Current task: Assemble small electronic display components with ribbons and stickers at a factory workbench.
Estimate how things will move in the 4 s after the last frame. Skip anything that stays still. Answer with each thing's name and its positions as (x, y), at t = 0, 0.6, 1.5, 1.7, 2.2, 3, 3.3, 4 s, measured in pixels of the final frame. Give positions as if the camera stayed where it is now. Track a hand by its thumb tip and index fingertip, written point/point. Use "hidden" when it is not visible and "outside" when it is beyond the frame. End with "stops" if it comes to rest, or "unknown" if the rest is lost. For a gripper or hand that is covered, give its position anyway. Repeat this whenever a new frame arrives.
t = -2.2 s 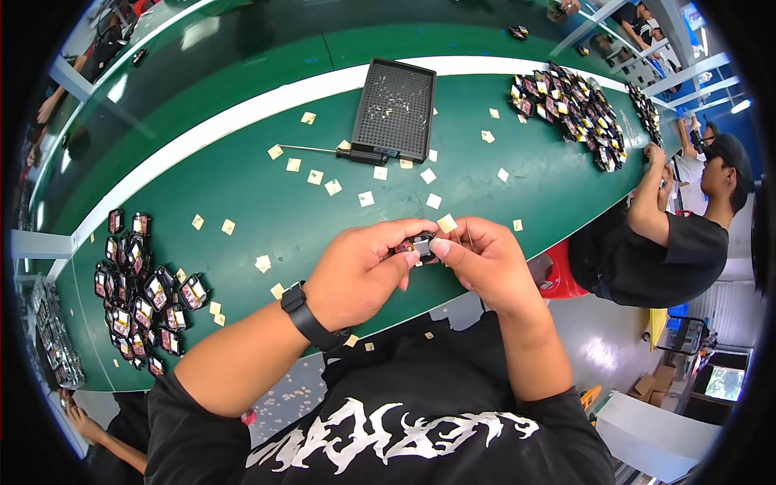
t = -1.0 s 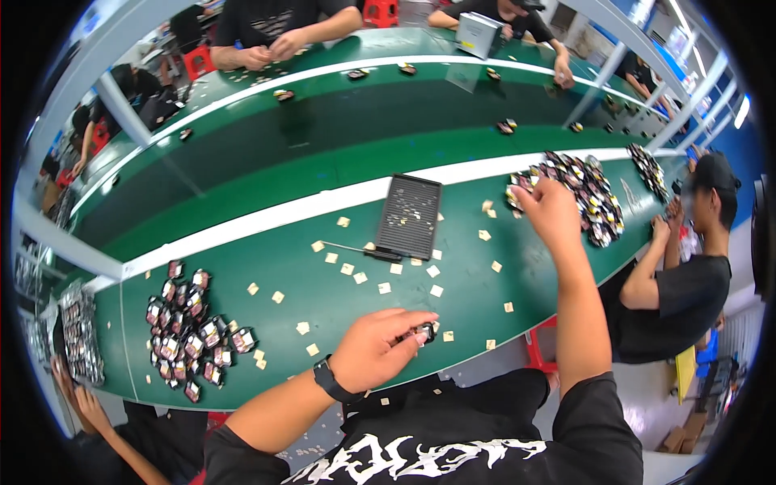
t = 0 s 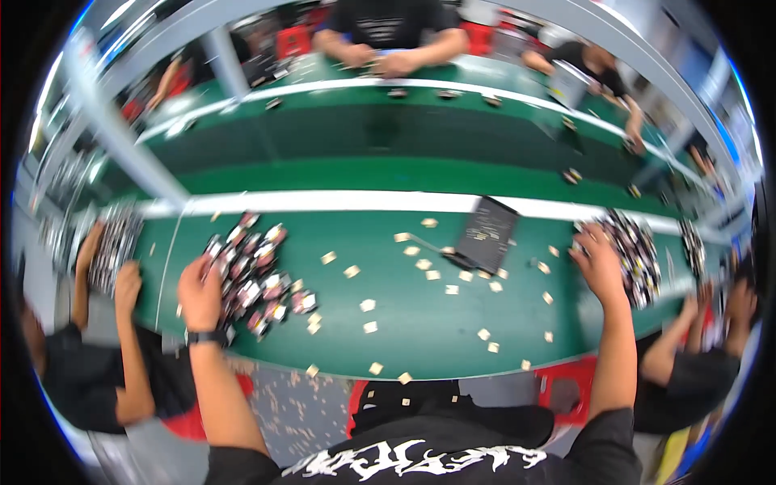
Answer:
black watch module with battery: hidden (517, 310) (491, 313) (492, 316) (505, 326) (496, 326) (507, 326) (504, 329)
metal tweezers: hidden hidden hidden (505, 339) (517, 351) (531, 341) (514, 367) (514, 364)
left hand: (213, 269)/(207, 261) (497, 360)/(498, 301) (489, 322)/(499, 298) (488, 326)/(501, 298) (491, 332)/(514, 308) (487, 334)/(509, 308) (495, 328)/(519, 308) (492, 327)/(509, 320)
right hand: (575, 253)/(580, 240) (515, 321)/(523, 297) (520, 340)/(519, 340) (507, 343)/(513, 336) (503, 334)/(512, 336) (515, 337)/(526, 332) (513, 345)/(524, 343) (502, 339)/(513, 348)

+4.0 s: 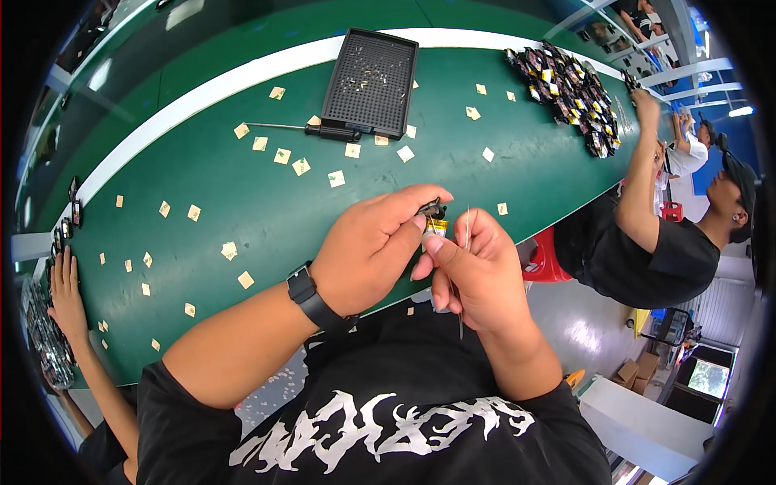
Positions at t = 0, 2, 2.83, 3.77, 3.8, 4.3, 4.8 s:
black watch module with battery: (433, 217) (416, 206) (400, 214) (401, 200) (404, 200) (148, 220) (117, 254)
black watch module with battery: hidden hidden hidden (531, 146) (523, 154) (497, 172) (492, 170)
metal tweezers: (464, 267) (471, 219) hidden hidden hidden hidden hidden
left hand: (414, 220)/(438, 201) (411, 226)/(426, 197) (403, 225)/(411, 198) (389, 230)/(410, 171) (389, 231)/(410, 171) (156, 224)/(148, 203) (96, 258)/(84, 268)
right hand: (434, 234)/(456, 242) (430, 213)/(428, 204) (502, 205)/(490, 201) (534, 163)/(540, 147) (525, 175)/(531, 160) (502, 194)/(504, 178) (502, 190)/(501, 174)

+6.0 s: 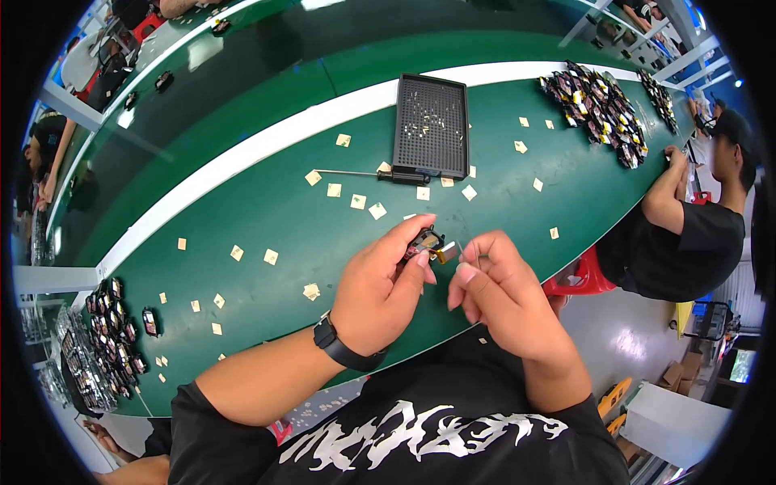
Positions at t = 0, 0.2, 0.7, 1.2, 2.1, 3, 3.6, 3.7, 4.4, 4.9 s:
black watch module with battery: (424, 244) (431, 245) (429, 242) (428, 249) (414, 261) (184, 285) (164, 312) stops
black watch module with battery: hidden hidden hidden hidden hidden hidden (562, 105) (547, 132) (429, 239) (434, 238)
metal tweezers: (468, 259) (456, 272) (455, 267) (485, 248) (465, 249) hidden hidden hidden hidden (460, 267)
left hand: (420, 260)/(428, 220) (418, 261)/(429, 221) (419, 256)/(427, 220) (419, 262)/(431, 230) (411, 279)/(426, 236) (182, 287)/(179, 270) (176, 274)/(155, 258) (280, 251)/(275, 214) (430, 251)/(437, 213) (423, 248)/(439, 216)
right hand: (466, 262)/(464, 265) (441, 276)/(441, 278) (436, 265)/(441, 272) (451, 258)/(450, 255) (423, 264)/(443, 260) (561, 104)/(575, 97) (565, 121)/(568, 110) (556, 161)/(560, 141) (477, 257)/(496, 286) (457, 270)/(462, 266)

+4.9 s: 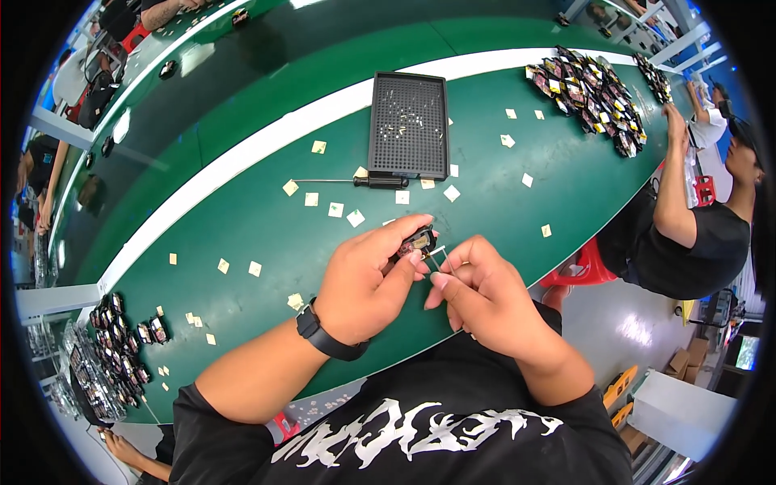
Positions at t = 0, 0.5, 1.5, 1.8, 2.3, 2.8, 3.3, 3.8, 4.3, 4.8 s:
black watch module with battery: (418, 242) (425, 245) (421, 238) (414, 237) (423, 237) (426, 237) (420, 241) (410, 237) (421, 249) (320, 239)
metal tweezers: (446, 273) (454, 254) hidden hidden hidden hidden hidden hidden hidden hidden
left hand: (407, 254)/(423, 219) (412, 248)/(431, 223) (421, 253)/(432, 218) (413, 246)/(426, 210) (413, 249)/(433, 216) (418, 257)/(436, 213) (415, 257)/(438, 218) (403, 248)/(422, 202) (394, 271)/(435, 217) (323, 242)/(321, 213)
right hand: (443, 276)/(449, 271) (437, 266)/(449, 260) (440, 260)/(445, 238) (444, 258)/(443, 240) (436, 250)/(442, 241) (435, 237)/(443, 236) (429, 240)/(441, 232) (501, 203)/(502, 199) (572, 117)/(572, 97) (572, 115)/(566, 100)

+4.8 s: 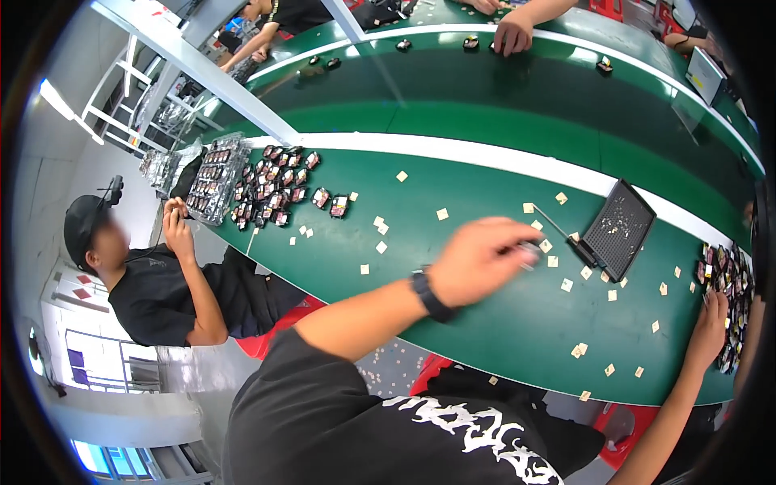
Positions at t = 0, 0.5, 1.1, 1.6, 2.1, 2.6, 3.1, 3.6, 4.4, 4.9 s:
black watch module with battery: (526, 252) (312, 227) stops
black watch module with battery: hidden hidden hidden (638, 314) (561, 310) (562, 318) (567, 320) (554, 323) (567, 318) (567, 312)
black watch module with battery: hidden hidden hidden (648, 317) (577, 313) (577, 323) (605, 354) (588, 349) hidden hidden
metal tweezers: hidden hidden hidden hidden (543, 370) (561, 370) (568, 381) (573, 390) (601, 346) (598, 346)
left hand: (523, 255)/(536, 238) (313, 228)/(307, 218) (401, 217)/(401, 190) (561, 307)/(576, 290) (553, 322)/(582, 300) (552, 330)/(581, 310) (560, 320)/(584, 307) (558, 331)/(569, 318) (552, 346)/(580, 302) (565, 324)/(576, 303)
right hand: (710, 307)/(714, 292) (702, 312)/(706, 296) (695, 310)/(700, 304) (624, 355)/(632, 348) (567, 357)/(567, 340) (581, 355)/(588, 335) (601, 378)/(608, 366) (588, 380)/(596, 361) (577, 327)/(576, 323) (577, 334)/(583, 323)

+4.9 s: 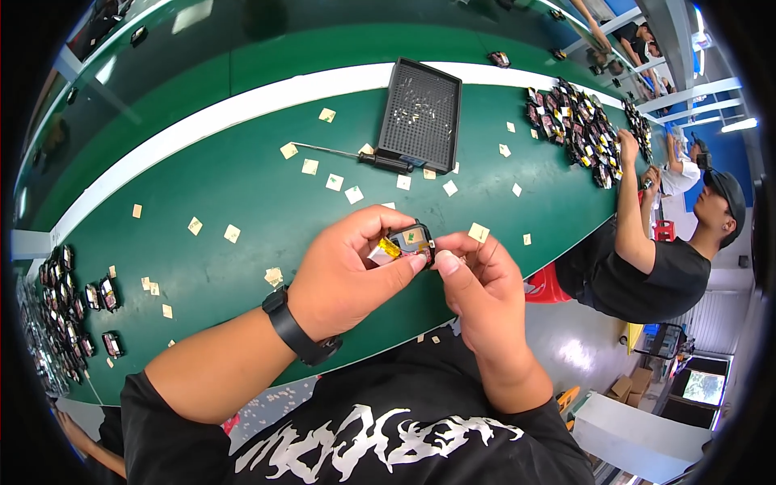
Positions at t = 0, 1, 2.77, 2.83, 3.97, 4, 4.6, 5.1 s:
black watch module with battery: (411, 244) (408, 248) (414, 256) (414, 255) (425, 258) (425, 258) (429, 257) (438, 272)
metal tweezers: (477, 257) (466, 275) (478, 263) (480, 265) (481, 273) (480, 273) (482, 273) (482, 254)
square yellow sticker backing: (479, 233) hidden (487, 233) (489, 237) (492, 241) (490, 241) (496, 248) (494, 220)
square yellow sticker backing: (411, 238) (411, 249) (466, 245) (469, 250) (470, 253) (468, 253) (476, 251) (480, 226)
left hand: (419, 260)/(416, 227) (402, 263)/(414, 213) (409, 267)/(432, 236) (408, 267)/(432, 237) (410, 266)/(437, 238) (410, 267)/(438, 241) (416, 278)/(436, 239) (420, 289)/(452, 234)
right hand: (442, 262)/(439, 243) (456, 275)/(459, 261) (437, 267)/(443, 265) (437, 268)/(442, 266) (442, 273)/(448, 272) (441, 273)/(447, 273) (437, 269)/(438, 263) (434, 270)/(449, 235)

